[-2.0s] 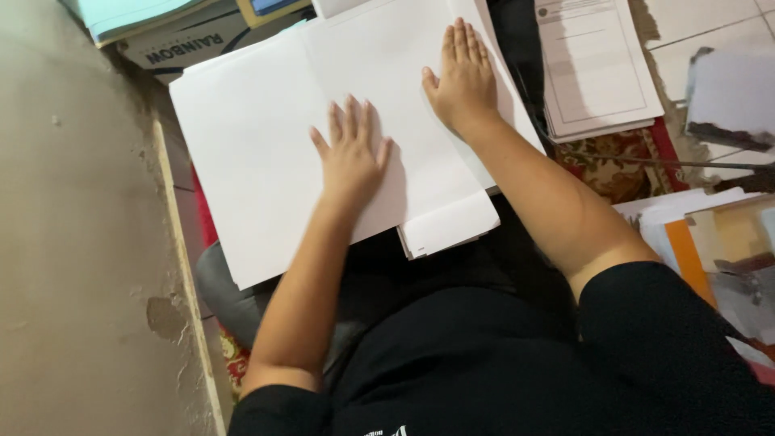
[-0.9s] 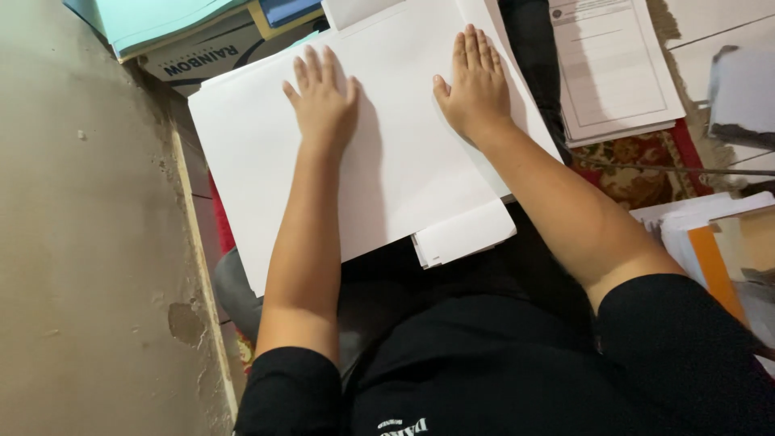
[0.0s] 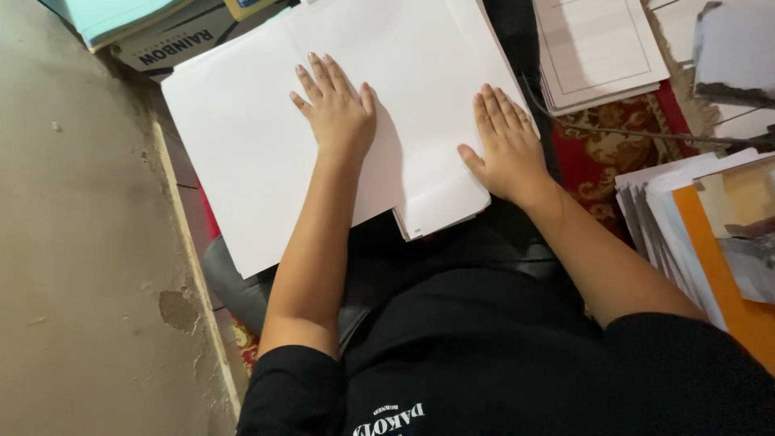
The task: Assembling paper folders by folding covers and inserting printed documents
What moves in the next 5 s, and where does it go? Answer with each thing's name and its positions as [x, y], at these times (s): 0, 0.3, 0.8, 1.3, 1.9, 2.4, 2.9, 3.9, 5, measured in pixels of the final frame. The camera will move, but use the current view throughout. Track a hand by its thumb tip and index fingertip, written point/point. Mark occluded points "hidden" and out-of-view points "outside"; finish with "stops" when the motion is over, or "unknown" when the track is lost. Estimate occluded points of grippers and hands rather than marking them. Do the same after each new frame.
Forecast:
white paper folder with printed cover: [596, 42] [596, 42] [596, 42] [599, 63] [574, 37] [452, 27] [330, 100] [330, 115] [304, 125]
left hand: [363, 85]/[324, 58] [440, 136]/[422, 94] [389, 93]/[368, 58] [382, 98]/[365, 61] [371, 100]/[364, 66] [408, 44]/[401, 22] [275, 136]/[251, 117] [341, 147]/[314, 103] [348, 147]/[327, 110]
right hand: [462, 146]/[479, 95] [430, 108]/[456, 51] [569, 137]/[572, 120] [557, 108]/[574, 97] [591, 69]/[596, 77] [491, 81]/[480, 69] unknown

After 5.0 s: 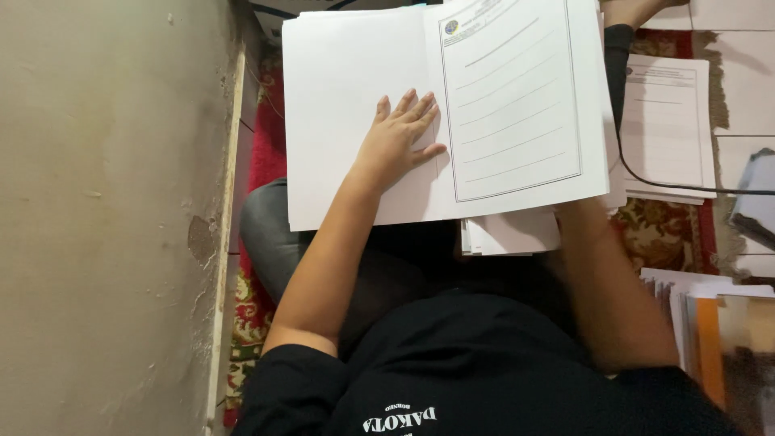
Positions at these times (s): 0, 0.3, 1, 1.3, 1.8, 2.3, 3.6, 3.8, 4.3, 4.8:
white paper folder with printed cover: [460, 111] [444, 115] [454, 122] [455, 121] [450, 124] [443, 114] [431, 121] [439, 118] [440, 117] [447, 120]
left hand: [446, 147]/[438, 107] [416, 142]/[427, 112] [445, 90]/[456, 66] [438, 97]/[447, 76] [444, 101]/[449, 76] [445, 96]/[445, 64] [439, 96]/[438, 62] [438, 95]/[433, 60] stops
right hand: [548, 122]/[516, 99] [457, 159]/[445, 134] [444, 188]/[438, 144] [471, 164]/[494, 119] [527, 150]/[558, 111] [515, 73]/[548, 32] [536, 50]/[545, 37] [541, 92]/[557, 55] [536, 116]/[559, 76] unknown

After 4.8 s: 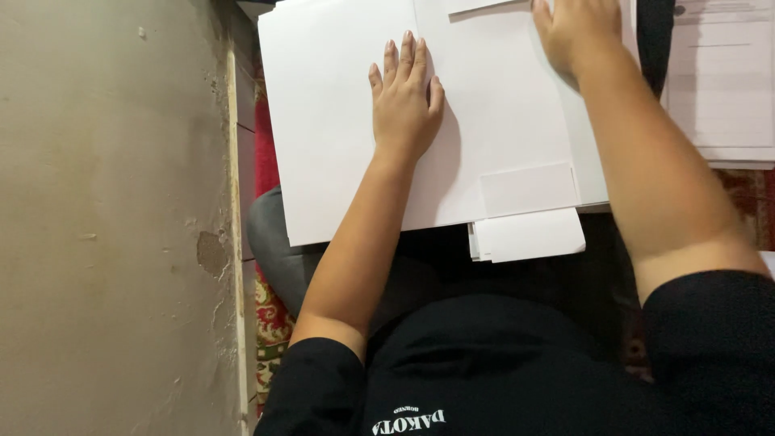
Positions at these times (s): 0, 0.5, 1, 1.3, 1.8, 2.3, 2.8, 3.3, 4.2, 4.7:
left hand: [434, 82]/[420, 41] [471, 172]/[464, 128] [443, 5]/outside [484, 129]/[471, 87] [469, 139]/[468, 95] [454, 140]/[457, 100] [446, 145]/[448, 103] [456, 152]/[451, 106] [463, 123]/[437, 84] [440, 2]/outside

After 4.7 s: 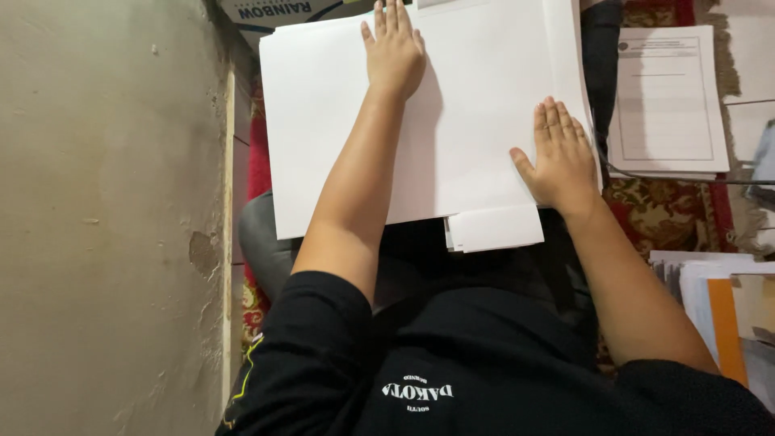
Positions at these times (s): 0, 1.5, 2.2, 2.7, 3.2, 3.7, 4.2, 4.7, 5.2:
white paper folder with printed cover: [666, 99] [666, 99] [666, 99] [666, 99] [666, 99] [666, 99] [666, 99] [666, 99] [661, 137]
left hand: [416, 32]/[398, 4] [413, 96]/[401, 60] [410, 100]/[398, 61] [430, 155]/[419, 118] [412, 53]/[398, 24] [420, 88]/[407, 55] [446, 98]/[427, 64] [551, 107]/[560, 72] [544, 108]/[554, 72]
right hand: [515, 151]/[542, 104] [507, 127]/[538, 83] [485, 30]/[510, 8] [493, 76]/[523, 39] [494, 78]/[525, 38] [496, 76]/[526, 39] [546, 193]/[557, 151] [633, 197]/[626, 186] [613, 173]/[620, 163]

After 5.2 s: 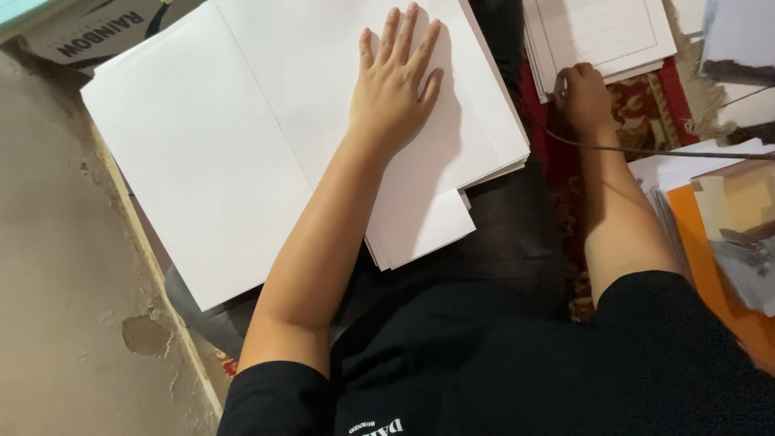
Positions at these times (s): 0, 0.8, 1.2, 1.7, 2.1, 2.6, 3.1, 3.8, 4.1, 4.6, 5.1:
white paper folder with printed cover: [598, 36] [570, 21] [560, 5] [283, 66] [342, 58] [301, 118] [301, 120] [288, 133] [287, 120] [280, 129] [308, 121]
left hand: [440, 71]/[437, 22] [432, 68]/[432, 23] [456, 40]/[458, 12] [243, 120]/[211, 79] [238, 139]/[207, 104] [289, 159]/[250, 115] [301, 187]/[262, 129] [303, 188]/[267, 129] [295, 176]/[279, 121] [24, 281]/[14, 222] [292, 103]/[269, 60]
right hand: [556, 94]/[560, 80] [575, 67]/[579, 74] [565, 44]/[554, 17] [728, 90]/[693, 73] [518, 101]/[517, 173] [466, 141]/[470, 95] [481, 135]/[474, 85] [427, 137]/[451, 110] [318, 160]/[354, 139] [303, 226]/[295, 164] [318, 207]/[300, 149]

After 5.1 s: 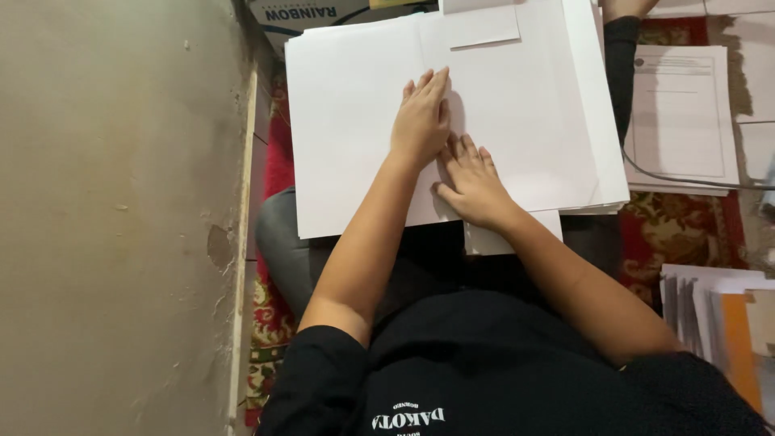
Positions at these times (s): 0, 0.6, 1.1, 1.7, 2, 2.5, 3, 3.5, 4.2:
white paper folder with printed cover: [451, 121] [448, 123] [444, 119] [434, 126] [439, 126] [435, 131] [431, 126] [434, 130] [442, 124]
left hand: [447, 102]/[444, 67] [457, 111]/[454, 76] [462, 110]/[448, 74] [462, 113]/[442, 75] [460, 113]/[439, 75] [462, 115]/[438, 78] [454, 111]/[437, 77] [449, 108]/[427, 74] [447, 108]/[435, 73]
right hand: [435, 186]/[440, 137] [530, 148]/[562, 107] [533, 77]/[553, 39] [535, 82]/[555, 50] unknown

